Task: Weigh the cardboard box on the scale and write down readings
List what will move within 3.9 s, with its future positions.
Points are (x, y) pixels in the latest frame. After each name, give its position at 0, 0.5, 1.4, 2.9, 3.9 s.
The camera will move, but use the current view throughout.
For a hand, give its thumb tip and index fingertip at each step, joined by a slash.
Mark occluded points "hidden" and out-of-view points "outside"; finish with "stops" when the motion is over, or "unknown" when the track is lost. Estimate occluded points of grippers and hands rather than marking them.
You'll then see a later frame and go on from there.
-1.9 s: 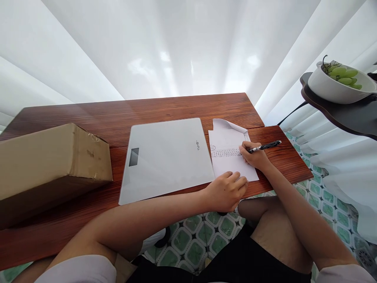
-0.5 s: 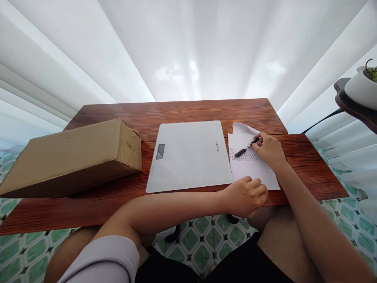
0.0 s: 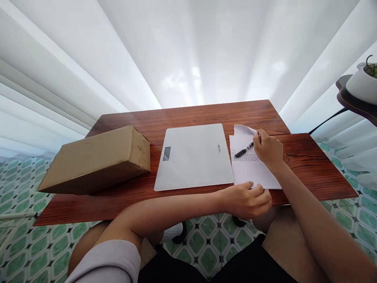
brown cardboard box: (99, 160) (99, 160) (99, 160) (110, 159) (107, 153)
left hand: (263, 205)/(267, 198) (219, 189)/(226, 180) (102, 172)/(117, 158) (51, 177)/(49, 166) (49, 174)/(43, 162)
right hand: (257, 135)/(256, 139) (248, 139)/(250, 146) (245, 146)/(247, 149) (115, 156)/(131, 143) (120, 154)/(132, 139)

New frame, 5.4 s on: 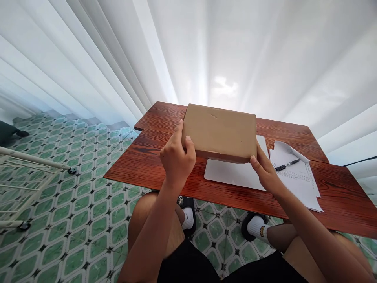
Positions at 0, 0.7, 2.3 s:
brown cardboard box: (220, 133) (232, 133) (257, 145)
left hand: (187, 137)/(182, 121) (198, 139)/(195, 123) (226, 150)/(223, 135)
right hand: (251, 155)/(251, 133) (263, 153)/(262, 133) (287, 157)/(277, 145)

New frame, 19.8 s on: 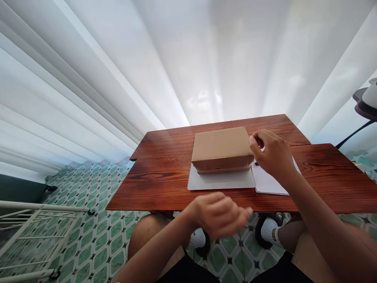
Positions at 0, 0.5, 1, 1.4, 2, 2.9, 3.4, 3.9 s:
brown cardboard box: (222, 149) (222, 149) (221, 150) (222, 148) (223, 149) (206, 143) (189, 144) (169, 145)
left hand: (242, 216)/(241, 220) (184, 150)/(179, 137) (195, 151)/(190, 141) (199, 152)/(194, 142) (199, 153)/(195, 143) (182, 151)/(178, 138) (162, 149)/(161, 135) (140, 151)/(142, 137)
right hand: (253, 139)/(255, 146) (244, 142)/(251, 129) (243, 141)/(250, 134) (243, 144)/(247, 138) (243, 145)/(249, 140) (226, 150)/(242, 124) (218, 156)/(227, 129) (200, 158)/(209, 129)

